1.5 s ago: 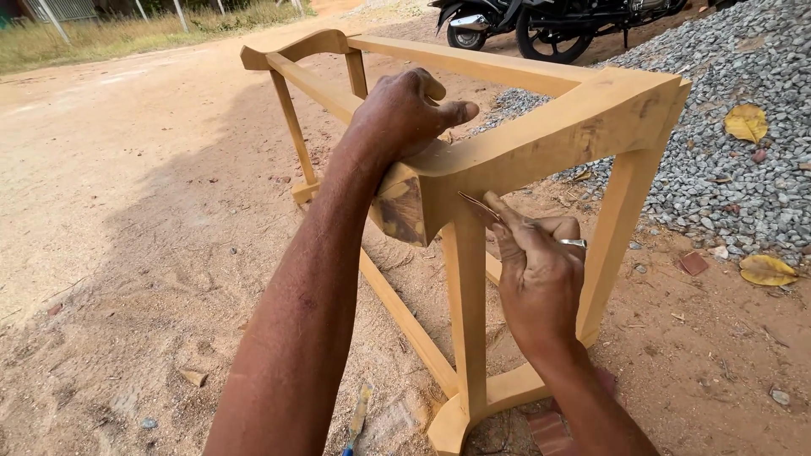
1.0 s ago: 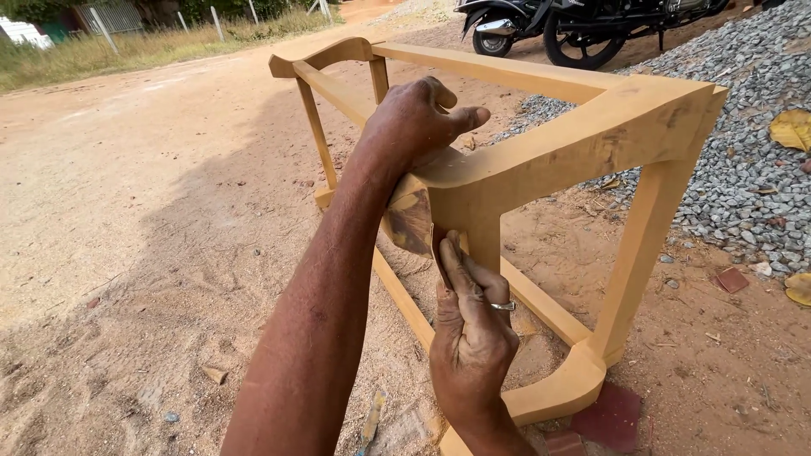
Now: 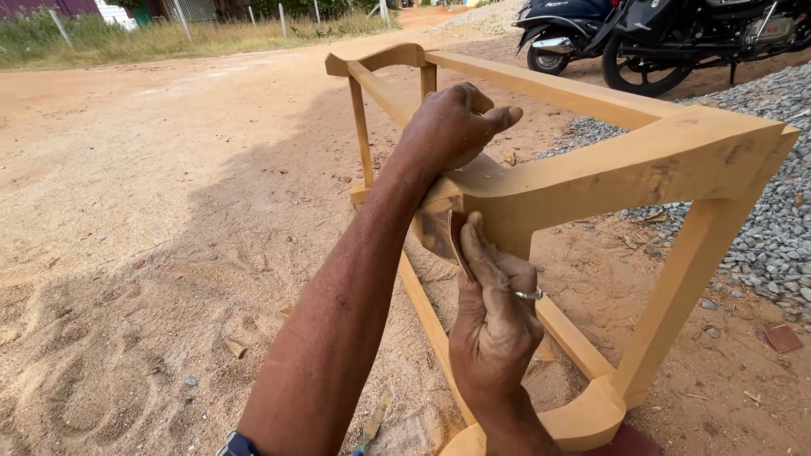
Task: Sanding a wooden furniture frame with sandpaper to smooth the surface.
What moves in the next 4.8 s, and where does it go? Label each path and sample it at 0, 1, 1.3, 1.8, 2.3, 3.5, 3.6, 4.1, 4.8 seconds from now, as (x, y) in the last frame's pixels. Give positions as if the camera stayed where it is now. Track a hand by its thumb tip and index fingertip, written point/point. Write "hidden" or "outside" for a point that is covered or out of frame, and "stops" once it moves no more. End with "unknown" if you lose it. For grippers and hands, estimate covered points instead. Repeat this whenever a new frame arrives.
folded reddish-brown sandpaper: (460, 241) (466, 210) (456, 198) (444, 227) (448, 244) (462, 177) (462, 194) (464, 250) (469, 245)
left hand: (519, 114)/(483, 119) (512, 109)/(473, 121) (506, 108)/(467, 126) (508, 105)/(468, 116) (507, 102)/(466, 116) (513, 105)/(474, 119) (512, 105)/(475, 123) (513, 97)/(477, 104) (515, 97)/(480, 106)
right hand: (461, 269)/(468, 235) (462, 244)/(470, 220) (446, 226)/(451, 193) (439, 260)/(445, 225) (441, 266)/(447, 233) (460, 226)/(467, 189) (461, 242)/(468, 205) (461, 271)/(470, 234) (466, 271)/(478, 229)

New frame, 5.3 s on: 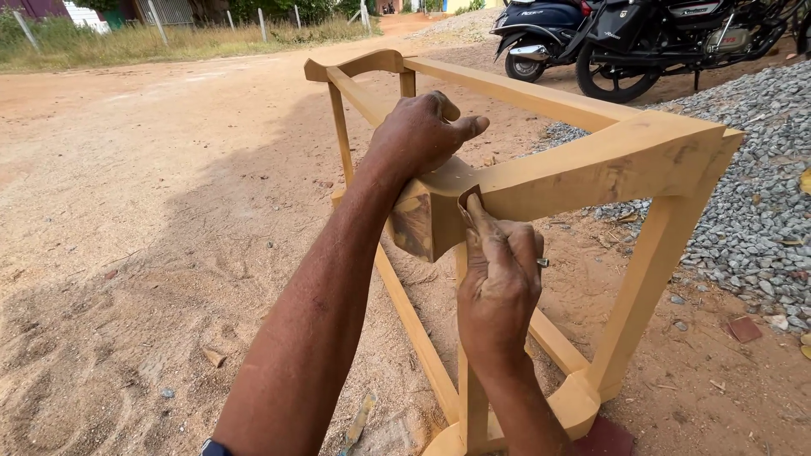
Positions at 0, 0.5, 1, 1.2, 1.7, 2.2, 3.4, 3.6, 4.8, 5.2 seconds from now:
folded reddish-brown sandpaper: (468, 200) (444, 224) (468, 213) (447, 223) (436, 254) (427, 202) (438, 218) (442, 260) (439, 210) (438, 204)
right hand: (462, 245)/(468, 203) (463, 252)/(457, 210) (457, 251)/(458, 208) (443, 257)/(445, 220) (436, 276)/(441, 240) (434, 241)/(440, 199) (437, 261)/(451, 217) (439, 285)/(451, 245) (434, 255)/(448, 213) (437, 251)/(445, 210)

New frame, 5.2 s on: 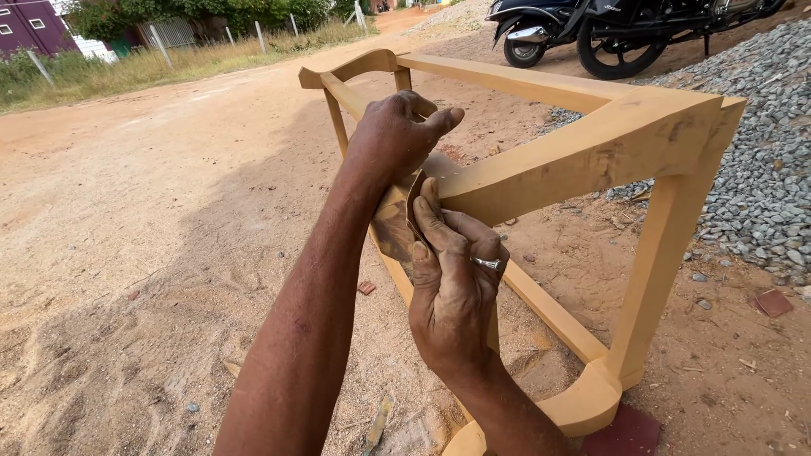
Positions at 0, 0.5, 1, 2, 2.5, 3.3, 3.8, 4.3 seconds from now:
folded reddish-brown sandpaper: (414, 205) (420, 247) (423, 239) (418, 261) (413, 242) (409, 216) (512, 342) (435, 422)
left hand: (461, 114)/(432, 121) (460, 112)/(432, 121) (458, 117)/(430, 126) (454, 120)/(425, 120) (450, 119)/(416, 113) (442, 121)/(412, 118) (396, 301)/(364, 258) (446, 422)/(443, 402)
right hand: (418, 254)/(422, 211) (422, 282)/(424, 246) (422, 276)/(426, 240) (417, 295)/(421, 261) (418, 273)/(419, 241) (413, 259)/(416, 230) (536, 354)/(529, 342) (452, 437)/(439, 414)

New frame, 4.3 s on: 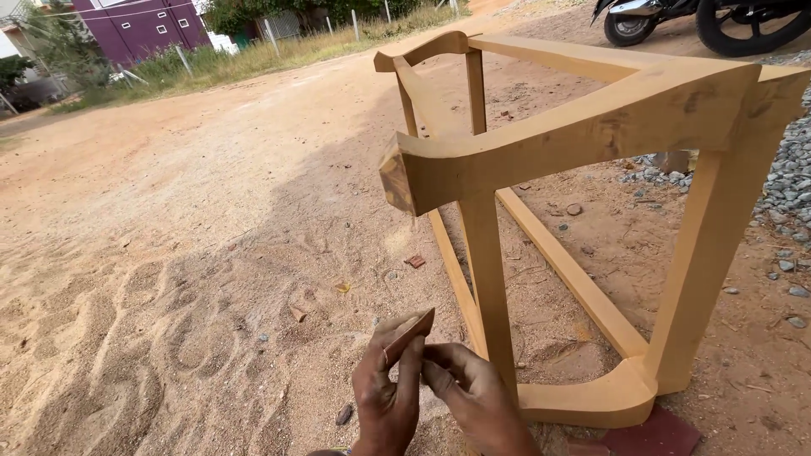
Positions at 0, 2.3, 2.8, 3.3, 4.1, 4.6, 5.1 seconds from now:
folded reddish-brown sandpaper: (408, 336) (418, 176) (453, 176) (441, 186) (437, 199) (426, 202) (436, 188)
left hand: (418, 339)/(417, 322) (402, 243)/(444, 206) (419, 242)/(462, 206) (408, 247)/(454, 216) (394, 258)/(441, 227) (382, 252)/(433, 228) (402, 246)/(439, 219)

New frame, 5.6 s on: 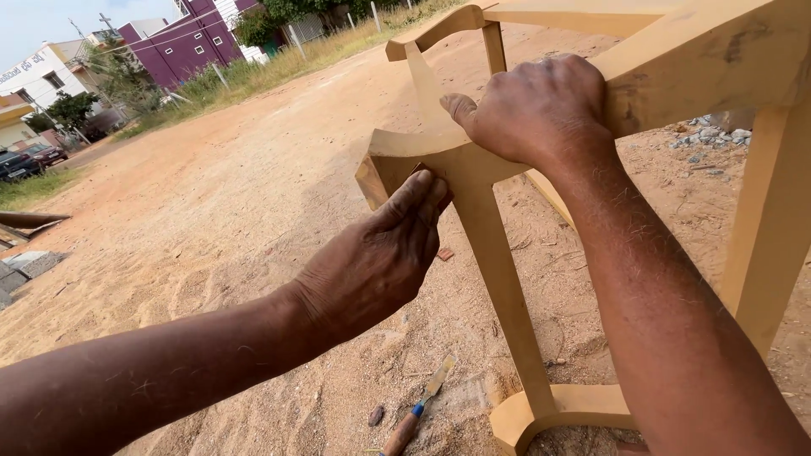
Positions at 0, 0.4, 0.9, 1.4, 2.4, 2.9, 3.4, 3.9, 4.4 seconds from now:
folded reddish-brown sandpaper: (423, 174) (409, 182) (400, 192) (418, 163) (403, 185) (414, 201) (425, 217) (437, 233) (446, 220)
left hand: (396, 248)/(430, 205) (398, 263)/(416, 214) (389, 257)/(409, 211) (419, 231)/(434, 181) (388, 258)/(404, 213) (397, 241)/(438, 205) (428, 238)/(426, 215) (427, 245)/(425, 226) (439, 233)/(441, 213)
right hand: (452, 103)/(519, 121) (448, 101)/(513, 109) (450, 99)/(512, 109) (449, 93)/(512, 103) (445, 99)/(519, 120) (443, 96)/(516, 119) (442, 96)/(518, 125) stops

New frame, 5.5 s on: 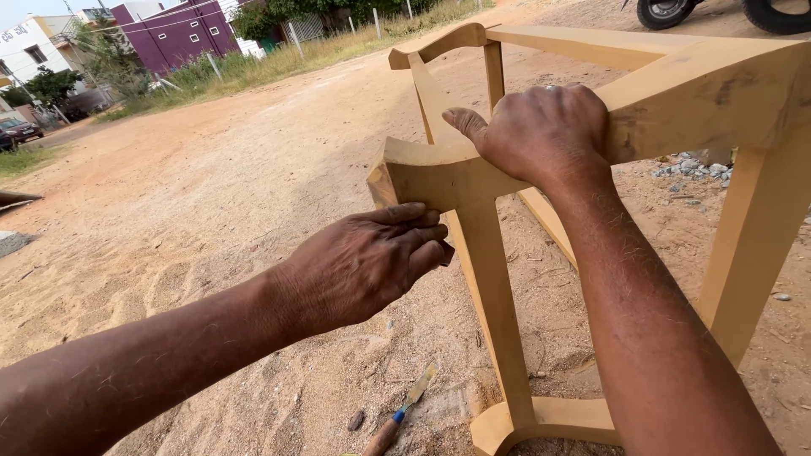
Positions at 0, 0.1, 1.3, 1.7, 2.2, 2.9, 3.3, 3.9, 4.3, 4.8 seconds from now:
folded reddish-brown sandpaper: (446, 252) (444, 254) (416, 277) (357, 244) (414, 185) (417, 195) (404, 191) (435, 180) (442, 180) (442, 188)
left hand: (435, 262)/(441, 242) (449, 251)/(453, 233) (396, 283)/(413, 272) (379, 269)/(362, 235) (405, 252)/(424, 223) (399, 258)/(434, 234) (396, 258)/(436, 227) (417, 236)/(455, 211) (414, 238)/(456, 218) (408, 245)/(451, 227)
right hand: (453, 119)/(522, 150) (452, 119)/(522, 149) (459, 114)/(526, 142) (458, 115)/(527, 142) (463, 120)/(533, 152) (466, 122)/(535, 158) (469, 124)/(541, 157) stops

